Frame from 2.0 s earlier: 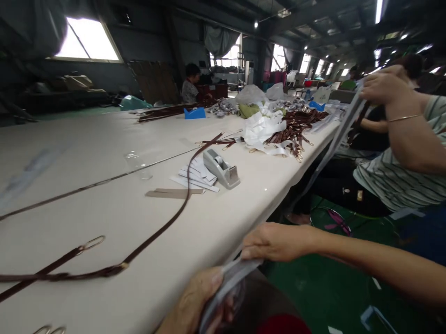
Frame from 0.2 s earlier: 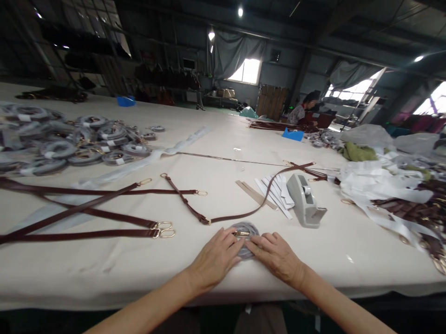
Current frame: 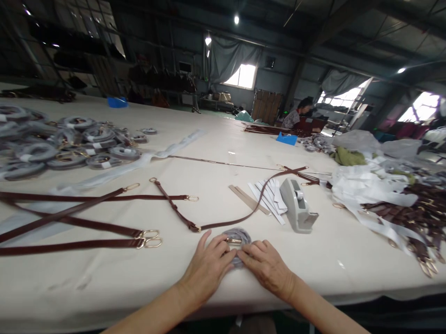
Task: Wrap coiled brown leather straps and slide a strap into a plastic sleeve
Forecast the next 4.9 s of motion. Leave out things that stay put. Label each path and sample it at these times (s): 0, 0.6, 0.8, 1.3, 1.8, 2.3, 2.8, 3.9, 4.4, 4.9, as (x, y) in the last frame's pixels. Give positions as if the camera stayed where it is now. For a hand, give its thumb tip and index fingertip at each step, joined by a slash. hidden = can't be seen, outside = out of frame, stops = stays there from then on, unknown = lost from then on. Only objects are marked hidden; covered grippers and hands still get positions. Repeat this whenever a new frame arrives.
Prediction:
coiled strap in plastic sleeve: (236, 247) (235, 247) (235, 247) (235, 246) (235, 246) (235, 245) (235, 245) (239, 254) (243, 258) (240, 260)
white and brown paper strip: (242, 198) (242, 198) (242, 198) (242, 198) (242, 198) (242, 198) (265, 221) (224, 228) (228, 232) (224, 232)
right hand: (247, 262)/(237, 252) (259, 226)/(253, 224) (263, 210)/(260, 211) (268, 220)/(268, 222) (271, 222)/(272, 226) (265, 218)/(269, 217) (274, 225)/(279, 227) (242, 256)/(238, 268) (240, 261)/(239, 272) (241, 280)/(244, 271)

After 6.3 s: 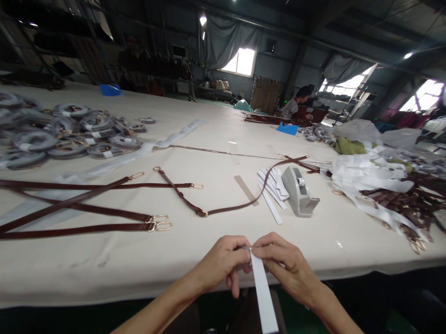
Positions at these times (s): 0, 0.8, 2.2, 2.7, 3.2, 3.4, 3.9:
coiled strap in plastic sleeve: (245, 256) (255, 242) hidden hidden (239, 217) (256, 230) (255, 240)
white and brown paper strip: (263, 289) (251, 244) hidden hidden (230, 223) (251, 234) (251, 245)
small piece of clear tape: hidden hidden hidden (312, 196) (311, 214) (285, 240) (252, 248)
left hand: (253, 258)/(253, 264) (253, 241)/(250, 248) unknown
right hand: (263, 258)/(251, 259) (258, 254)/(254, 261) (308, 188)/(309, 195) (316, 195)/(317, 200) (309, 212)/(311, 221) (289, 236)/(288, 247) (256, 248)/(257, 265)

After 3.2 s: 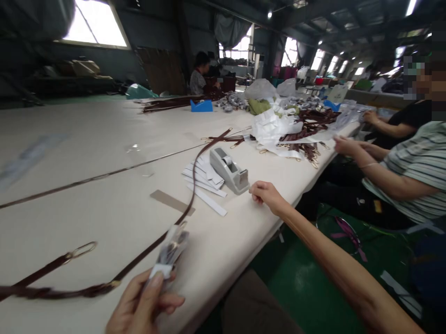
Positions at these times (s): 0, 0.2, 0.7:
coiled strap in plastic sleeve: (169, 254) (196, 255) (195, 274)
white and brown paper strip: (161, 271) (192, 264) (191, 285)
small piece of clear tape: (249, 190) (227, 245) (194, 287)
left hand: (171, 273)/(167, 272) (189, 266)/(193, 268) (192, 286)/(202, 283)
right hand: (246, 189)/(251, 196) (229, 238)/(235, 247) (196, 287)/(211, 296)

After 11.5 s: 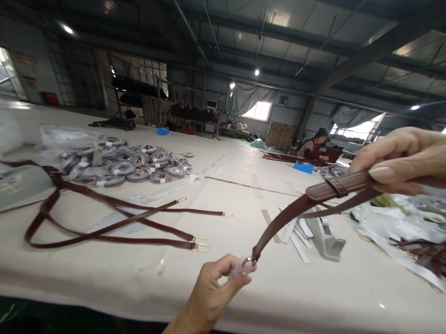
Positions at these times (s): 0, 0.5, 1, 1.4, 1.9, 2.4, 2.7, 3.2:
brown leather strap with buckle: (324, 191) (304, 205) (303, 214) (290, 243) (272, 260) (268, 250) (248, 245) (248, 245)
long translucent plastic sleeve: (238, 272) (241, 276) (242, 286) (253, 281) (256, 285) (249, 269) (233, 260) (191, 314)
left hand: (250, 274)/(252, 272) (256, 278)/(254, 279) (260, 282)/(258, 281) (270, 283)/(266, 285) (272, 294)/(270, 284) (257, 276)/(252, 290) (240, 272)/(234, 275) (217, 296)/(214, 296)
right hand: (359, 174)/(352, 189) (329, 189)/(327, 195) (319, 193)/(328, 197) (303, 231)/(312, 234) (285, 248)/(295, 252) (284, 238)/(293, 245) (258, 242)/(270, 243) (270, 230)/(276, 228)

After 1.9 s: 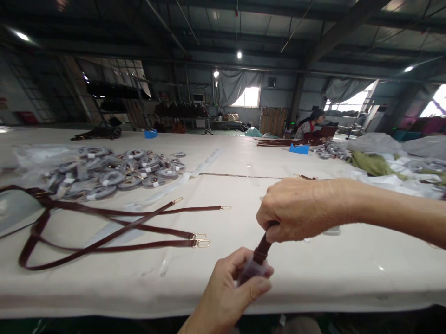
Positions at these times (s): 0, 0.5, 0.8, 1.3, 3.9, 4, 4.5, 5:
brown leather strap with buckle: (263, 249) (256, 240) (232, 239) (237, 238) (369, 31) (362, 0) hidden (147, 32)
long translucent plastic sleeve: (252, 274) (245, 259) (225, 254) (189, 313) (240, 288) (225, 291) (145, 321) outside
left hand: (268, 281)/(267, 271) (252, 265)/(249, 279) (233, 265)/(228, 269) (213, 291)/(212, 291) (247, 234)/(256, 236) (235, 228)/(247, 231) (151, 230)/(183, 225) (86, 210)/(129, 204)
right hand: (276, 235)/(286, 237) (271, 226)/(282, 231) (241, 235)/(255, 234) (257, 220)/(266, 216) unknown

